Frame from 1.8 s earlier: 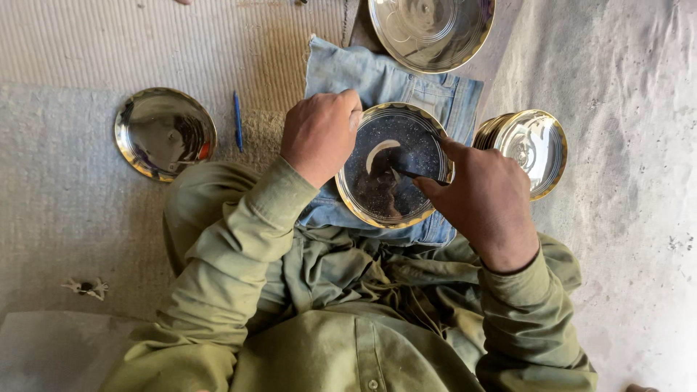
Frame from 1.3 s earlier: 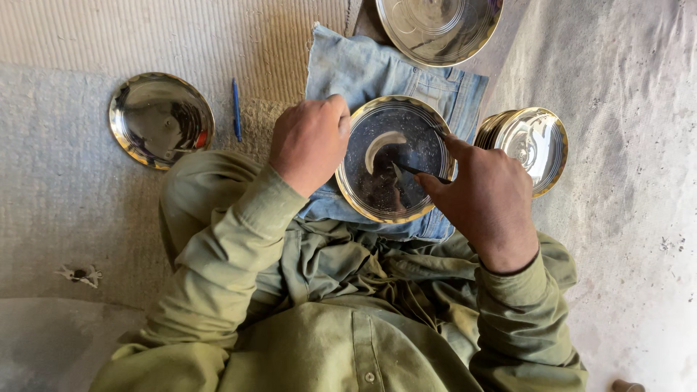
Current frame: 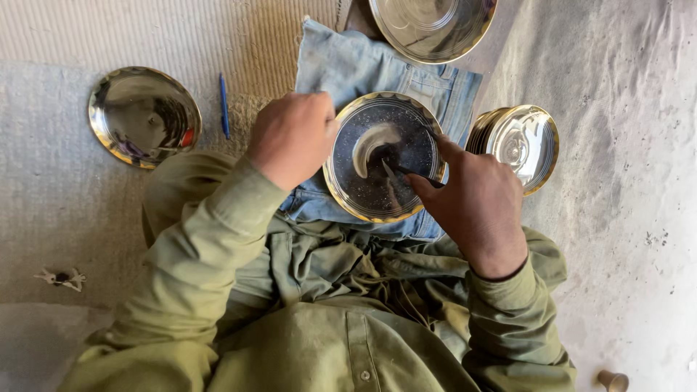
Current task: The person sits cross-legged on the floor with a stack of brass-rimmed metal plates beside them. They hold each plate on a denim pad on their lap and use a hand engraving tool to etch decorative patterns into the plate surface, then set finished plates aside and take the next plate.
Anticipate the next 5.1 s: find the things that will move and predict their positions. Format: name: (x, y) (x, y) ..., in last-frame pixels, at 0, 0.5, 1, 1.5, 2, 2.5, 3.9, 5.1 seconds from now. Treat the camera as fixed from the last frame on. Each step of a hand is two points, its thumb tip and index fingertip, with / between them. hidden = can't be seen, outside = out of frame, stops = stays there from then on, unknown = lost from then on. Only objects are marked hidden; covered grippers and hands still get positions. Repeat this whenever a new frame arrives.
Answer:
brass-rimmed steel plate: (384, 158) (381, 171) (381, 175) (376, 182) (372, 194) (368, 194) (88, 156) (7, 255)
two-pronged metal engraving divider: (414, 174) (411, 184) (414, 189) (408, 193) (404, 201) (399, 206) (447, 179) (516, 33)
left hand: (331, 120)/(322, 124) (331, 128)/(321, 134) (365, 110)/(348, 116) (376, 101)/(367, 106) (362, 124)/(345, 124) (313, 162)/(300, 171) (33, 168)/(26, 142) (98, 134)/(58, 104)
right hand: (411, 184)/(435, 136) (406, 192)/(431, 146) (407, 197)/(432, 152) (403, 201)/(429, 158) (399, 209)/(425, 168) (392, 214)/(419, 169) (416, 172)/(441, 166) (480, 46)/(496, 51)

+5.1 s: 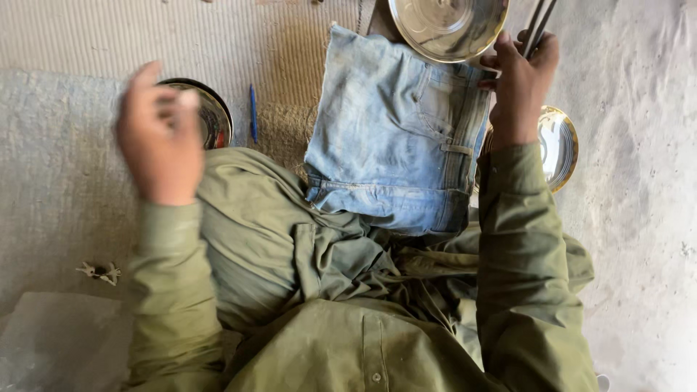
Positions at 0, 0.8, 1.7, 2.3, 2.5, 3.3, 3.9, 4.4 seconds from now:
brass-rimmed steel plate: (448, 11) (448, 11) (448, 11) (459, 12) (452, 79) (420, 140) stops
two-pronged metal engraving divider: (537, 26) (625, 116) (510, 138) (574, 29) (567, 113) (414, 198) (414, 211) (419, 197)
left hand: (190, 100)/(165, 73) (303, 126)/(297, 118) (302, 121)/(298, 114) (302, 119)/(298, 113) (304, 120)/(299, 114) (414, 163)/(429, 166) (404, 163)/(426, 207) (400, 140)/(436, 178)
right hand: (505, 39)/(520, 43) (596, 107)/(599, 108) (472, 143)/(500, 134) (509, 39)/(551, 22) (504, 115)/(540, 109) (386, 205)/(419, 171) (392, 203)/(412, 178) (399, 198)/(415, 194)

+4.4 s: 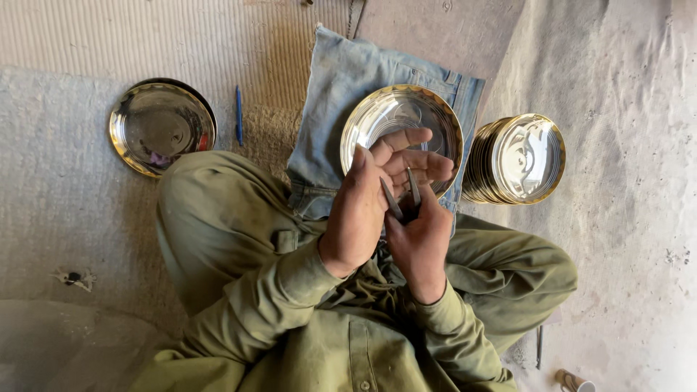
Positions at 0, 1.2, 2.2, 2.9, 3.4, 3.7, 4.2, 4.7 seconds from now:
two-pronged metal engraving divider: (403, 203) (476, 149) (429, 138) (431, 134) (430, 136) (433, 137) (435, 132) (430, 139)
left hand: (377, 144)/(415, 184) (408, 99)/(407, 71) (412, 124)/(401, 69) (412, 125)/(403, 68) stops
right hand: (383, 203)/(400, 199) (462, 173)/(491, 131) (425, 152)/(438, 125) (425, 148)/(436, 118) (426, 151)/(436, 119) (427, 152)/(439, 121) (430, 146)/(445, 119) (421, 153)/(438, 126)

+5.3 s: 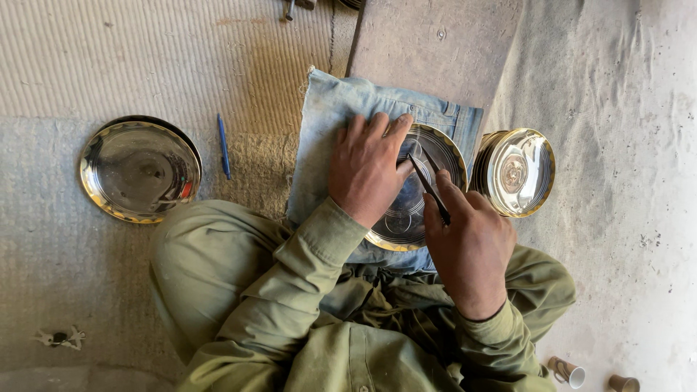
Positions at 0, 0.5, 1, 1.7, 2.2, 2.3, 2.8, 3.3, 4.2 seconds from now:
two-pronged metal engraving divider: (431, 185) (437, 184) (445, 155) (420, 145) (437, 151) (438, 157) (419, 174) hidden hidden
left hand: (412, 167)/(403, 114) (414, 166)/(406, 115) (398, 161)/(407, 117) (382, 146)/(404, 113) (384, 143)/(402, 111) (383, 143)/(403, 114) (383, 143)/(403, 114) (369, 137)/(394, 106) (377, 124)/(380, 107)
right hand: (425, 198)/(439, 172) (432, 194)/(441, 166) (446, 171)/(446, 144) (442, 133)/(422, 143) (436, 165)/(440, 144) (436, 171)/(440, 156) (413, 186)/(430, 206) (426, 132)/(424, 148) (434, 130)/(434, 141)

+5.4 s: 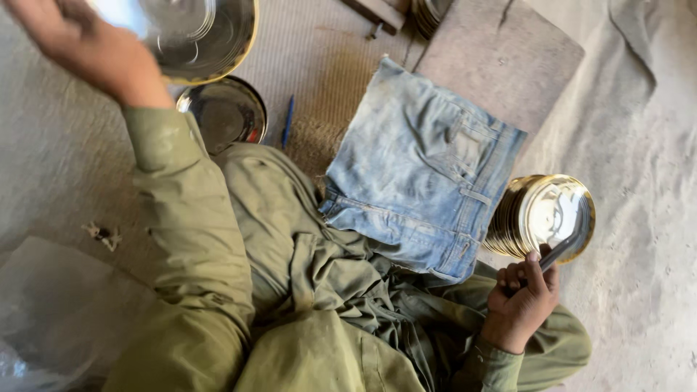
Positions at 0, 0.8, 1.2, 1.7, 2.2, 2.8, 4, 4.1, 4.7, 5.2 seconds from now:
brass-rimmed steel plate: (221, 115) (221, 115) (172, 115) (180, 99) (239, 125) (196, 117) (447, 183) (447, 183) (444, 183) (452, 182)
brass-rimmed steel plate: (174, 13) (109, 121) stops
two-pronged metal engraving divider: (553, 256) (528, 246) (530, 244) (564, 258) (644, 312) (643, 313) (520, 229) (518, 227) (509, 224) (513, 243)
left hand: (79, 2)/outside (147, 128)/(141, 137) (130, 125)/(123, 121) (149, 126)/(138, 123) (202, 130)/(185, 126) (150, 117)/(140, 114) (414, 147)/(413, 133) (414, 145)/(413, 132) (415, 143)/(414, 131) (410, 140)/(415, 129)
right hand: (536, 254)/(541, 249) (515, 243)/(519, 239) (516, 244)/(520, 240) (546, 255)/(552, 248) (622, 303)/(635, 299) (620, 305)/(630, 299) (499, 239)/(528, 216) (499, 236)/(524, 217) (480, 224)/(502, 226) (478, 230)/(509, 239)

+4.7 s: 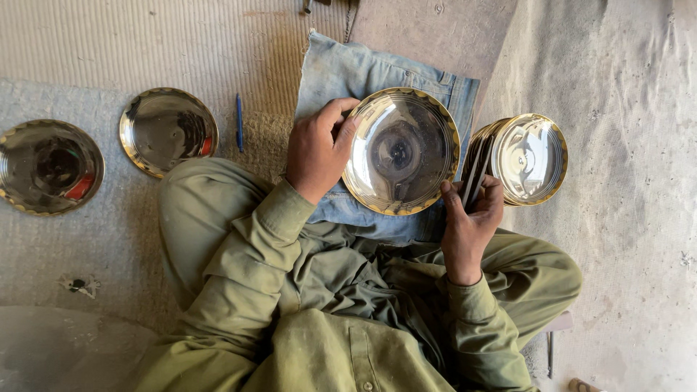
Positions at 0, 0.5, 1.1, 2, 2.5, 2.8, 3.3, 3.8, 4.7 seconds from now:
brass-rimmed steel plate: (399, 151) (404, 149) (399, 150) (404, 154) (466, 11) (456, 12) stops
brass-rimmed steel plate: (48, 167) (48, 167) (48, 167) (48, 167) (48, 167) (48, 167) (48, 167) (46, 157) (380, 130)
brass-rimmed steel plate: (168, 133) (168, 133) (168, 133) (160, 123) (229, 20) (384, 97) (389, 115) (388, 146) (397, 160)
two-pronged metal engraving divider: (475, 176) (483, 195) (479, 178) (491, 166) (552, 37) (546, 53) (459, 126) (464, 151) (491, 155)
left hand: (360, 116)/(357, 104) (352, 115)/(356, 102) (349, 115)/(347, 96) (139, 136)/(116, 126) (170, 43)/(146, 30) (339, 105)/(329, 89) (71, 158)/(92, 159) (44, 179)/(10, 177) (337, 138)/(327, 142)
right hand: (447, 183)/(469, 180) (447, 190)/(479, 192) (448, 183)/(474, 182) (451, 174)/(470, 177) (503, 46)/(519, 52) (504, 68)/(518, 75) (432, 142)/(449, 142) (432, 167)/(448, 164) (454, 162)/(465, 168)

